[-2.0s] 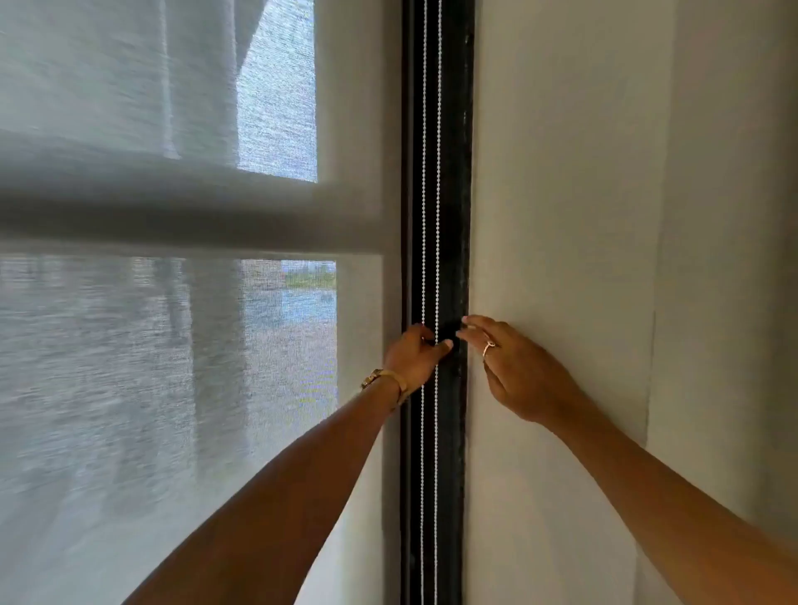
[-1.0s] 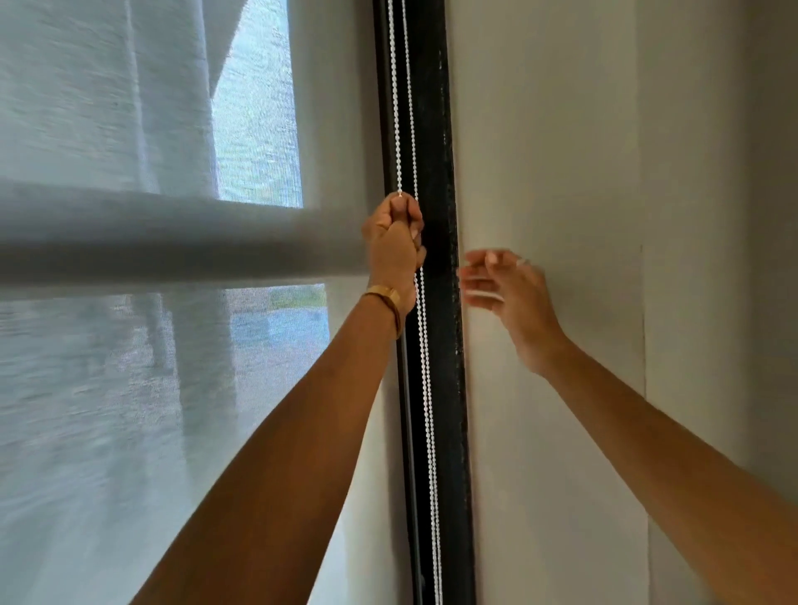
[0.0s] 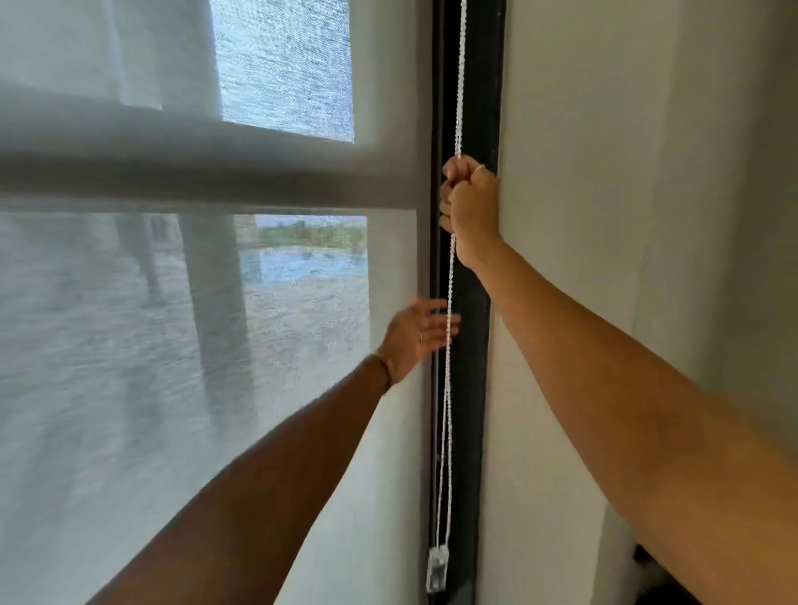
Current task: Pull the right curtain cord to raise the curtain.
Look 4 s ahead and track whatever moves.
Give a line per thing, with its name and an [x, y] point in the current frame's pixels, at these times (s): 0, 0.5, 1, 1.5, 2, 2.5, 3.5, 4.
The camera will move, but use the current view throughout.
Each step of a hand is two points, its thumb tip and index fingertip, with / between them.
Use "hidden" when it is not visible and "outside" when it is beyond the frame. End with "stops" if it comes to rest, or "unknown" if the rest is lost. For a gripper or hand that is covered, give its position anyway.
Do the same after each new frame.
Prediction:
white beaded cord loop: [451, 287] [456, 286] [457, 313] [465, 310] [457, 301] [452, 289] [472, 307] [456, 292]
grey roller blind: [212, 293] [192, 265] [167, 292] [187, 296] [198, 270] [200, 251] [210, 226] [203, 184]
left hand: [428, 304]/[448, 310] [461, 96]/[482, 96] [453, 250]/[472, 248] [452, 375]/[467, 393] [417, 221]/[445, 236] [452, 123]/[484, 116] [462, 372]/[477, 382] [407, 218]/[435, 232]
right hand: [459, 200]/[449, 184] [454, 381]/[447, 377] [501, 295]/[455, 305] [477, 138]/[441, 137] [458, 255]/[445, 240] [445, 398]/[436, 409] [474, 170]/[453, 163] [451, 319]/[443, 306]

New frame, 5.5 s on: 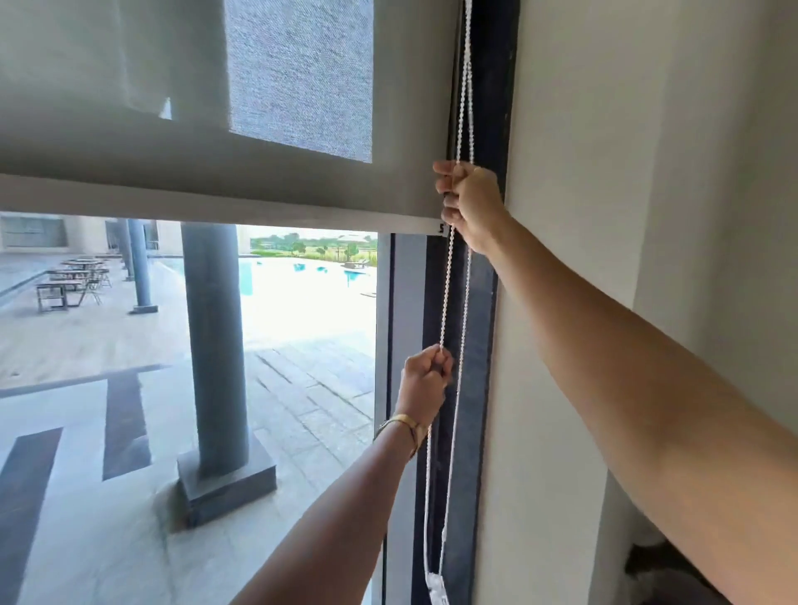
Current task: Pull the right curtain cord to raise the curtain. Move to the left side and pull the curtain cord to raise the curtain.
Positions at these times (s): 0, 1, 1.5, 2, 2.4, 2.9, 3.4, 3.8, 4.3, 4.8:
white beaded cord loop: [449, 299] [448, 304] [430, 313] [432, 324] [382, 265] [382, 265] hidden hidden hidden hidden
grey roller blind: [224, 112] [216, 94] [158, 72] [158, 72] [158, 72] [158, 72] [158, 72] hidden hidden hidden
left hand: [431, 385]/[447, 379] [428, 418]/[446, 409] [418, 419]/[431, 428] [347, 490]/[362, 489] outside unknown
right hand: [458, 190]/[432, 175] [462, 236]/[446, 224] [426, 331]/[410, 333] [408, 454]/[419, 419] outside unknown

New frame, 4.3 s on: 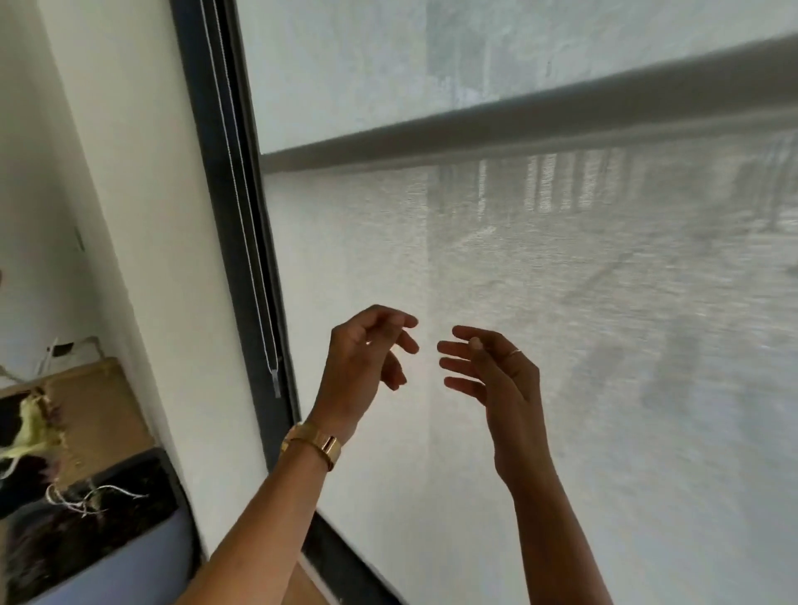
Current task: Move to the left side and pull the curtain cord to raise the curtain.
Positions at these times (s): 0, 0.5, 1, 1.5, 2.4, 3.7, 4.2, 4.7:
white beaded cord loop: [243, 200] [243, 200] [220, 216] [242, 223] [233, 197] [214, 204] [211, 188] [212, 208]
grey roller blind: [536, 274] [536, 274] [536, 274] [536, 274] [250, 195] [220, 191] [222, 188] [223, 197]
left hand: [398, 318]/[416, 325] [254, 268]/[261, 273] [227, 250]/[232, 249] [250, 252]/[249, 248] [218, 184]/[224, 193] [175, 116]/[182, 116] [196, 187]/[199, 194] [217, 246]/[214, 254]
right hand: [475, 343]/[453, 332] [292, 276]/[281, 272] [243, 254]/[237, 255] [246, 209]/[242, 209] [207, 130]/[202, 138] [217, 254]/[201, 261] [194, 165]/[194, 176] [196, 164]/[176, 167]

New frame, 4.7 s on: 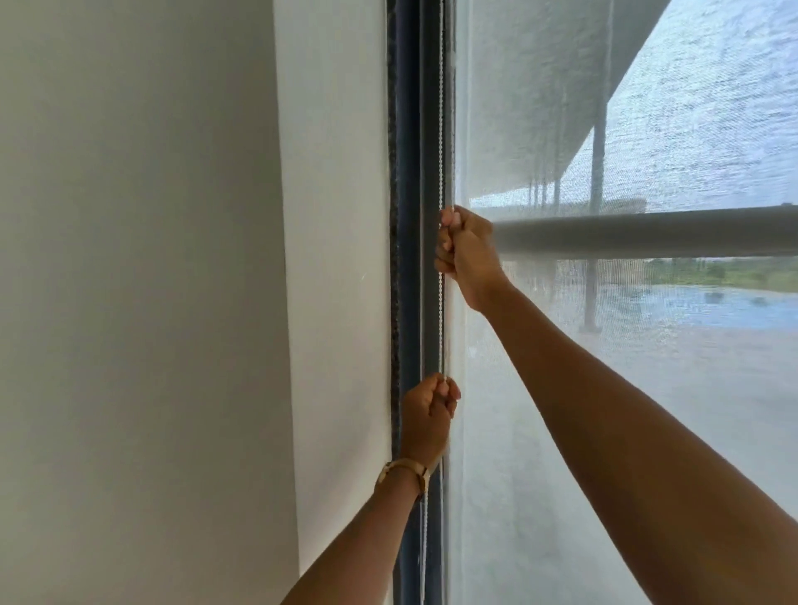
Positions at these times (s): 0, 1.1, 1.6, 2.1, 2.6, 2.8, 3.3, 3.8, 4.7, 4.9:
white beaded cord loop: [443, 312] [441, 324] [455, 300] [462, 308] [442, 316] [436, 308] [429, 317] [447, 319] [441, 330] [452, 324]
grey roller blind: [623, 299] [613, 305] [603, 297] [604, 274] [600, 253] [599, 241] [608, 220] [604, 205] [608, 174] [616, 160]
left hand: [441, 385]/[461, 404] [436, 232]/[460, 234] [452, 302]/[469, 316] [456, 407]/[472, 423] [401, 276]/[429, 285] [417, 203]/[446, 217] [429, 253]/[444, 271] [446, 324]/[457, 342] [431, 340]/[451, 341] [425, 263]/[439, 257]
right hand: [457, 233]/[443, 235] [436, 428]/[421, 437] [485, 227]/[450, 233] [469, 178]/[449, 171] [448, 287]/[436, 284] [440, 342]/[430, 334] [423, 424]/[407, 432] [468, 226]/[435, 230] [453, 233]/[442, 226] [455, 282]/[445, 274]

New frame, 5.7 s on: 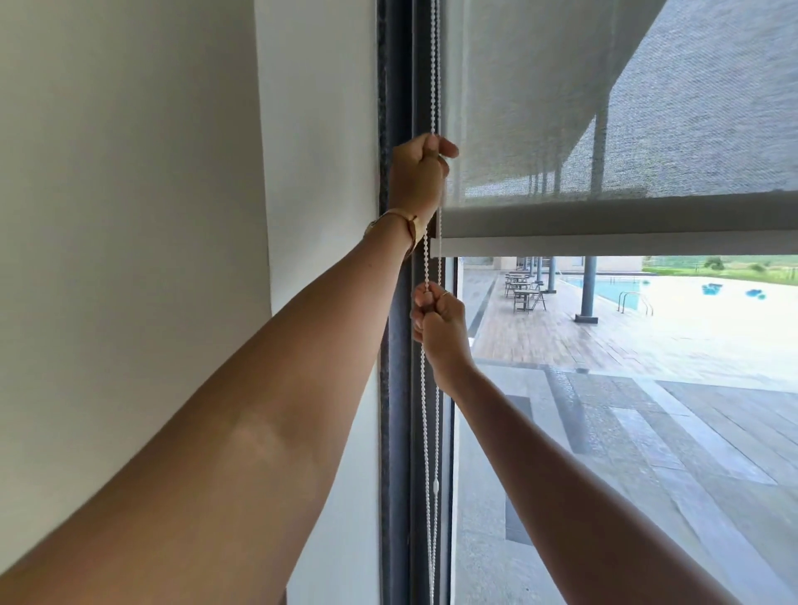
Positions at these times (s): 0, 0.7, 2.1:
white beaded cord loop: [428, 299] [408, 298] [407, 313]
grey roller blind: [621, 127] [603, 107] [627, 96]
left hand: [426, 146]/[455, 160] [397, 170]/[416, 181] [403, 224]/[426, 230]
right hand: [428, 329]/[421, 313] [413, 331]/[399, 328] [412, 329]/[389, 332]

